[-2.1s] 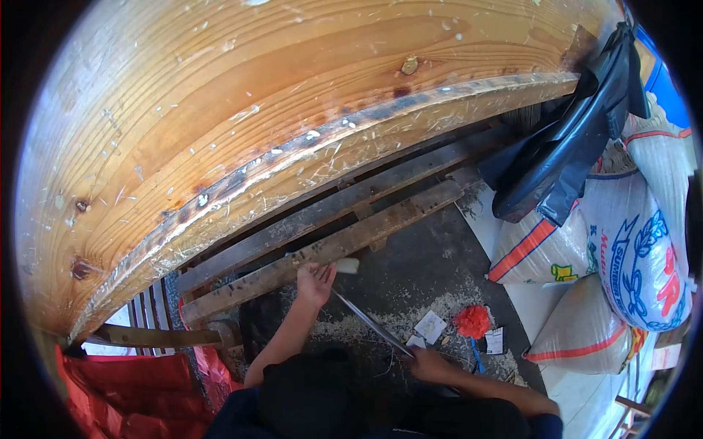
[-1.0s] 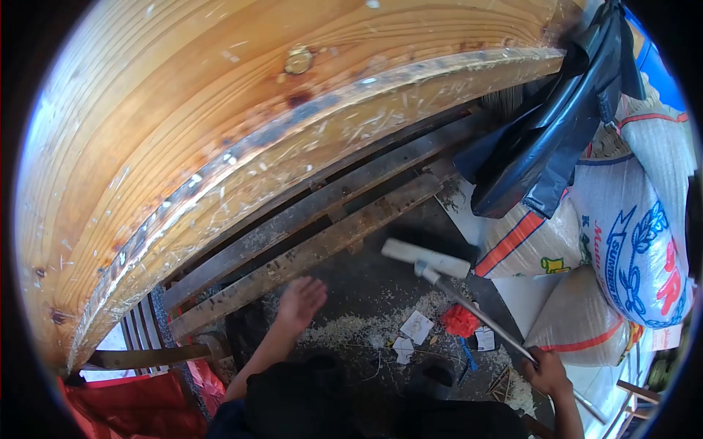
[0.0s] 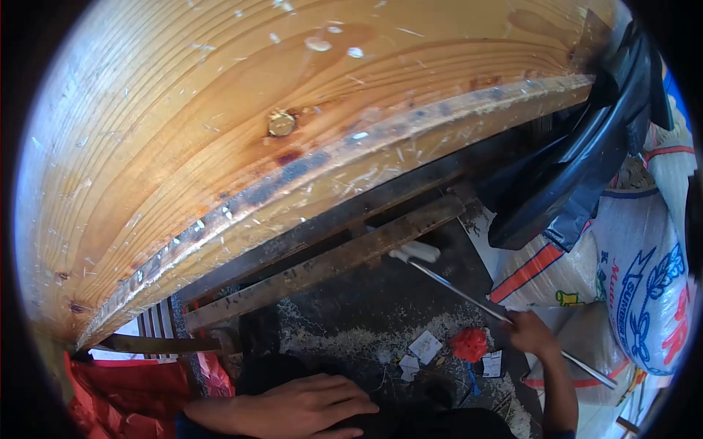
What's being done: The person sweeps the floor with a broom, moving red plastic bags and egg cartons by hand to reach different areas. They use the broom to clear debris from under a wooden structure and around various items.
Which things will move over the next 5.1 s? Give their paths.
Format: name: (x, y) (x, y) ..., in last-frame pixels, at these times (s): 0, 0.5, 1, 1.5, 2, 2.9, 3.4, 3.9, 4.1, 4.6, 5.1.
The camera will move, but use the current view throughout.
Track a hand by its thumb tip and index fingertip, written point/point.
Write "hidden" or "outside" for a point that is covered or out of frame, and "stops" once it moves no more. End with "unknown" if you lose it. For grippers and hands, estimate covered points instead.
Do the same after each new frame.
broom with white head and metal handle: (456, 290) (431, 261) (466, 306) (467, 322) (459, 306) (464, 318) (439, 282) (493, 331) (466, 300) (437, 352) (364, 330)
left hand: (359, 431)/(376, 408) (360, 438)/(377, 413) (388, 330)/(396, 324) (429, 323)/(435, 300) (370, 368)/(383, 348) (344, 431)/(363, 415) (344, 436)/(359, 419) (346, 438)/(364, 423) outside/(362, 424) outside/(370, 429) outside/(349, 438)
right hand: (505, 325)/(506, 322) (439, 273)/(442, 264) (504, 383)/(504, 381) (495, 411)/(480, 423) (484, 372)/(472, 388) (510, 378)/(512, 360) (459, 311)/(460, 297) (538, 392)/(536, 376) (501, 351)/(502, 336) (494, 404)/(492, 391) (407, 375)/(407, 358)

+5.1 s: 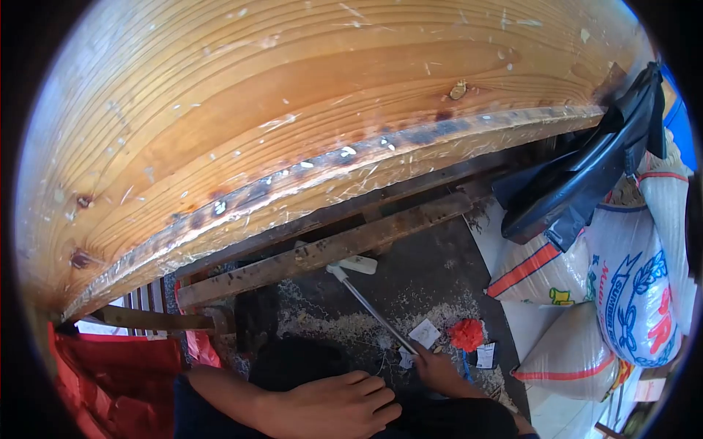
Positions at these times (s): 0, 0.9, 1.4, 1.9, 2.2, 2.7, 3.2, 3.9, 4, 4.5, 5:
broom with white head and metal handle: (373, 312) (345, 268) (349, 289) (422, 337) (435, 336) (458, 283) (434, 262) (450, 288) (454, 290) (464, 305) (454, 290)
left hand: (378, 426)/(384, 411) (365, 416)/(377, 393) (361, 414)/(376, 394) (365, 414)/(379, 395) (367, 410)/(379, 390) (391, 410)/(401, 387) (392, 415)/(401, 391) (413, 404)/(420, 382) (410, 406)/(418, 384) (404, 403)/(416, 382) (411, 401)/(419, 381)
right hand: (415, 358)/(414, 342) (354, 278)/(356, 266) (373, 318)/(374, 302) (474, 388)/(470, 378) (488, 385)/(491, 375) (482, 328)/(485, 315) (460, 286)/(456, 278) (479, 327)/(473, 329) (483, 332)/(479, 329) (482, 346)/(470, 346) (476, 326)/(473, 311)

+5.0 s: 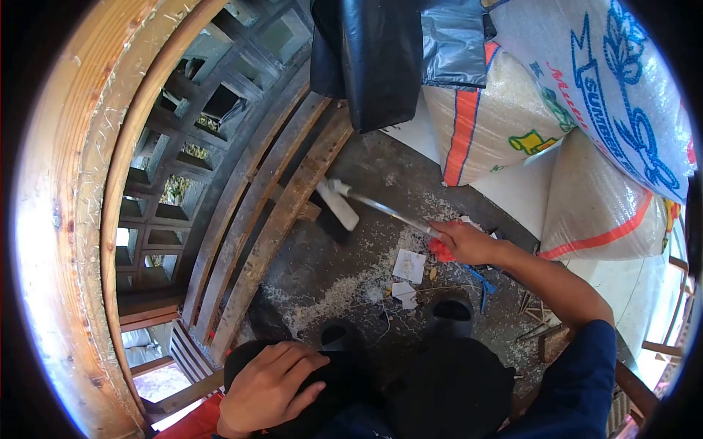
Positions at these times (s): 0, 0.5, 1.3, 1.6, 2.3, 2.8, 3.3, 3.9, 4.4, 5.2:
broom with white head and metal handle: (390, 212) (388, 227) (411, 199) (410, 258) (350, 302) (394, 285) (386, 240) (351, 282) (323, 263) (316, 288)
right hand: (441, 235)/(430, 219) (445, 250)/(432, 233) (466, 242)/(458, 226) (478, 294)/(466, 287) (439, 328)/(438, 312) (486, 334)/(484, 317) (469, 266)/(462, 248) (415, 311)/(409, 292) (356, 288)/(357, 270) (352, 314)/(352, 299)

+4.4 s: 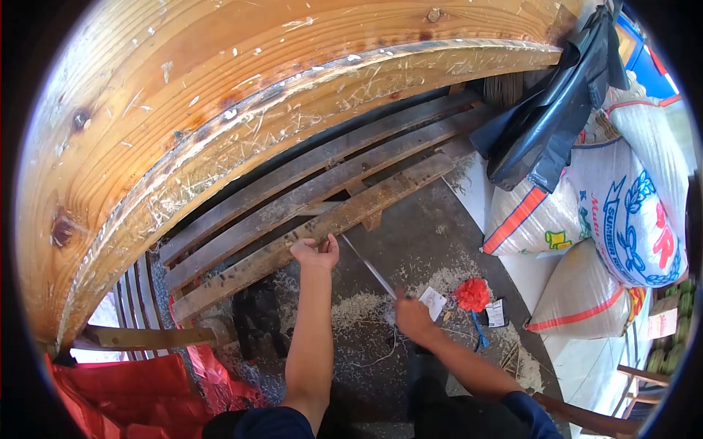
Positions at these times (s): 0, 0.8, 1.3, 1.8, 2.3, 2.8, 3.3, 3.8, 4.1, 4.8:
broom with white head and metal handle: (371, 269) (368, 285) (369, 276) (360, 270) (366, 243) (357, 269) (348, 280) (329, 290) (334, 257) (340, 287)
left hand: (309, 234)/(313, 232) (311, 238)/(316, 236) (315, 237)/(316, 237) (314, 237)/(317, 237) (316, 240)/(318, 238) (316, 241)/(317, 242) (316, 241)/(318, 240) (362, 254)/(371, 241) outside/(524, 437) outside
right hand: (395, 301)/(399, 287) (398, 320)/(399, 307) (381, 305)/(385, 284) (381, 299)/(381, 276) (372, 268)/(381, 246) (372, 293)/(372, 274) (357, 293)/(355, 277) (397, 331)/(386, 310) (339, 270)/(338, 256) (367, 317)/(366, 300)

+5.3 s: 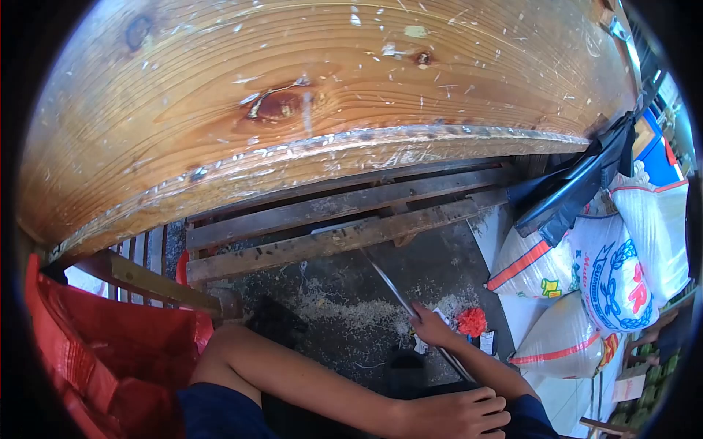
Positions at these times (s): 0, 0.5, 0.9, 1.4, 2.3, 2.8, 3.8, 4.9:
broom with white head and metal handle: (389, 283) (416, 322) (425, 319) (379, 260) (341, 279) (341, 278) (342, 272) (336, 264)
left hand: outside/(495, 435) (341, 298)/(345, 284) (338, 310)/(336, 314) (461, 381)/(460, 364) (423, 380)/(423, 366) (414, 384)/(414, 367) (406, 391)/(401, 378) (402, 394)/(393, 384)
right hand: (413, 321)/(412, 303) (467, 381)/(466, 366) (480, 365)/(476, 354) (385, 280)/(386, 259) (362, 305)/(355, 283) (367, 303)/(358, 282) (361, 295)/(352, 272) (340, 276)/(337, 255)

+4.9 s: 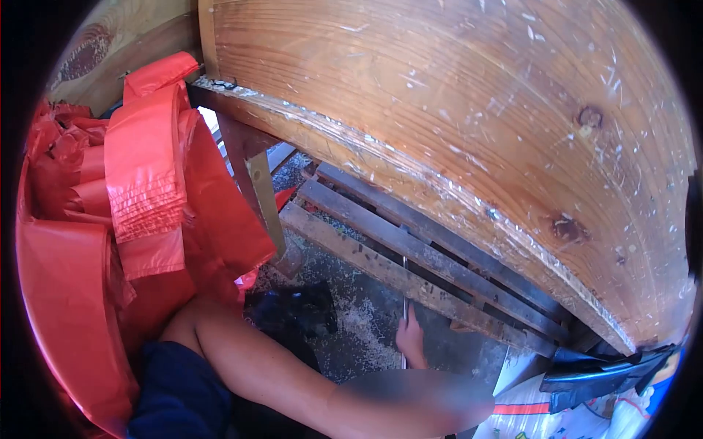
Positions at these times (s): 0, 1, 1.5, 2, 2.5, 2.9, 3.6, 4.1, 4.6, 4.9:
broom with white head and metal handle: (406, 307) (410, 305) (403, 301) (400, 304) (394, 303) (404, 320) (402, 324) (427, 338) (410, 348) (398, 315)
left hand: outside/(415, 432) outside/(406, 437) outside outside outside outside outside outside outside/(450, 438) outside/(393, 433)
right hand: (402, 318)/(412, 301) (406, 315)/(416, 298) (399, 316)/(410, 298) (399, 319)/(410, 301) (391, 322)/(403, 304) (405, 354)/(415, 333) (404, 358)/(412, 339) (429, 373)/(438, 354) (429, 410)/(433, 391) (403, 349)/(407, 332)

